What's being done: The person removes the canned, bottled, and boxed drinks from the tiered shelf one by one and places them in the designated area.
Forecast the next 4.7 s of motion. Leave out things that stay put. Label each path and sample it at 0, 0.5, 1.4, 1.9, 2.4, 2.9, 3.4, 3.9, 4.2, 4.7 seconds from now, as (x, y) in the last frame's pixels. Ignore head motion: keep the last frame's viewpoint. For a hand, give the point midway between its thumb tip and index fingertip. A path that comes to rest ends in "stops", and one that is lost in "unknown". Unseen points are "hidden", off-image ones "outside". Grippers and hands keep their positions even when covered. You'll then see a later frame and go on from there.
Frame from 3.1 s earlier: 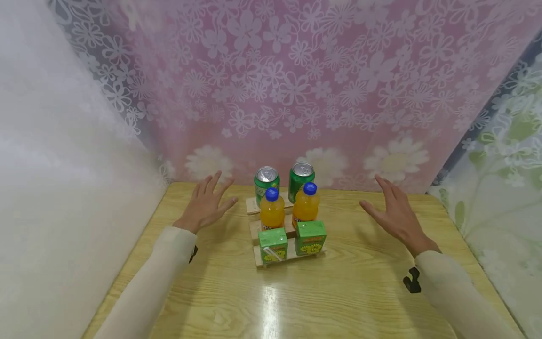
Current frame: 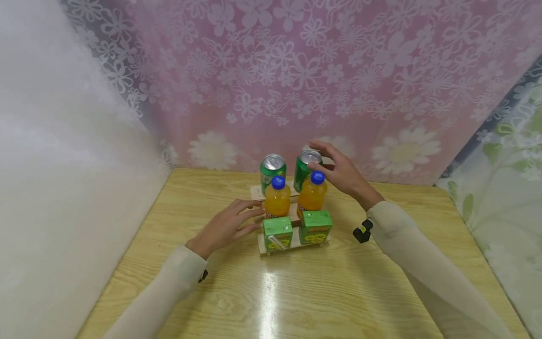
green soda can: (307, 168) (307, 168) (312, 166) (336, 162) (361, 169) (384, 178) (403, 188) (411, 201) (413, 206) (413, 209)
right hand: (314, 154) (310, 158) (314, 157) (340, 152) (365, 158) (390, 167) (410, 176) (421, 190) (422, 195) (424, 200)

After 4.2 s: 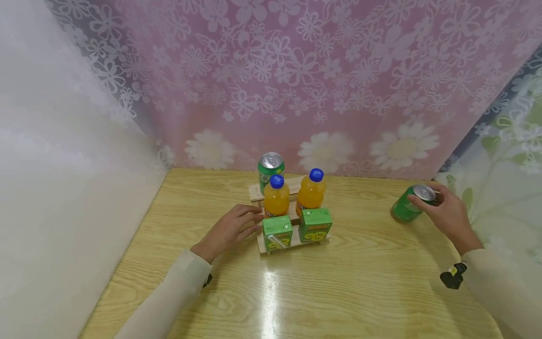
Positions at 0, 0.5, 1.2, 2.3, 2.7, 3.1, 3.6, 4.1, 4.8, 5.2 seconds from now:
green soda can: (412, 202) (409, 204) (403, 204) (393, 201) stops
right hand: (421, 191) (423, 195) (420, 196) (407, 172) (396, 166) (382, 157) (365, 153) (347, 146) (317, 140) (305, 141)

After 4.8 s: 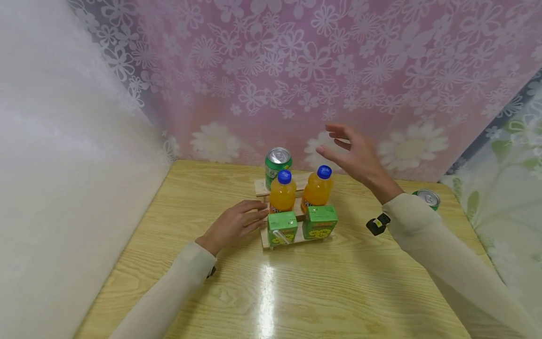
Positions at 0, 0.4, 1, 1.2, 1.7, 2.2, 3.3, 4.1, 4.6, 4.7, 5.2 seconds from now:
green soda can: (279, 165) (279, 165) (279, 165) (279, 165) (279, 165) (277, 165) (278, 165) (293, 153) (310, 149) (314, 149) (331, 150)
right hand: (326, 137) (314, 138) (295, 145) (291, 147) (284, 153) (281, 158) (280, 163) (295, 148) (313, 143) (316, 143) (333, 143)

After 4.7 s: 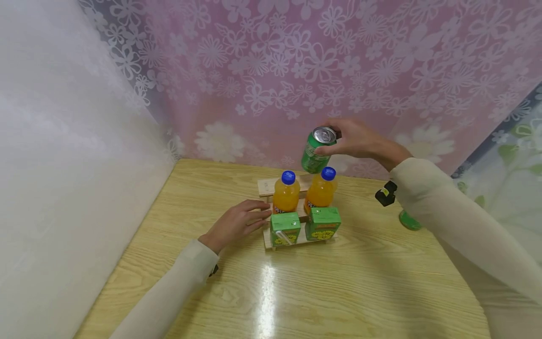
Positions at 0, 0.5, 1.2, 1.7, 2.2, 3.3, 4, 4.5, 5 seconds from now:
green soda can: (318, 150) (335, 152) (358, 162) (369, 171) (377, 183) (386, 200) (384, 201) (391, 201) (391, 201)
right hand: (321, 144) (337, 144) (363, 154) (376, 162) (385, 172) (392, 191) (390, 193) (384, 185) (372, 175)

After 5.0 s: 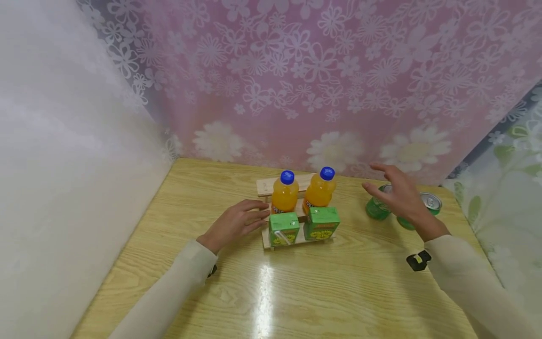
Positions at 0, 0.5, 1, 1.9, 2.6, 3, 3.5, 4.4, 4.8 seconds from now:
orange soda bottle with blue cap: (319, 191) (319, 191) (319, 191) (319, 191) (324, 189) (332, 186) (349, 184) (382, 190) (395, 193)
right hand: (371, 175) (355, 171) (340, 175) (325, 184) (330, 182) (338, 179) (355, 176) (389, 181) (401, 185)

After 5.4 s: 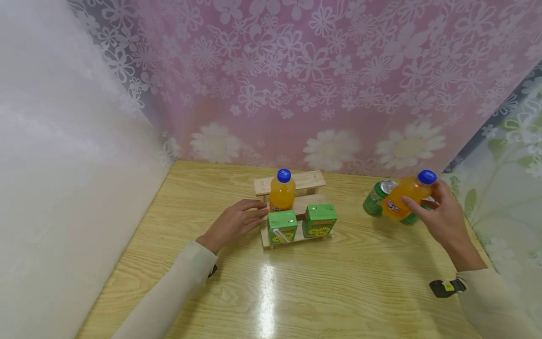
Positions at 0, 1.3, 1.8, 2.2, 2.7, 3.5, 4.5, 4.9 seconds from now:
orange soda bottle with blue cap: (407, 197) (438, 215) (447, 222) (450, 227) (453, 230) (451, 230) (448, 233) (448, 233)
right hand: (414, 187) (446, 207) (456, 214) (460, 219) (465, 220) (463, 220) (466, 182) (433, 174)

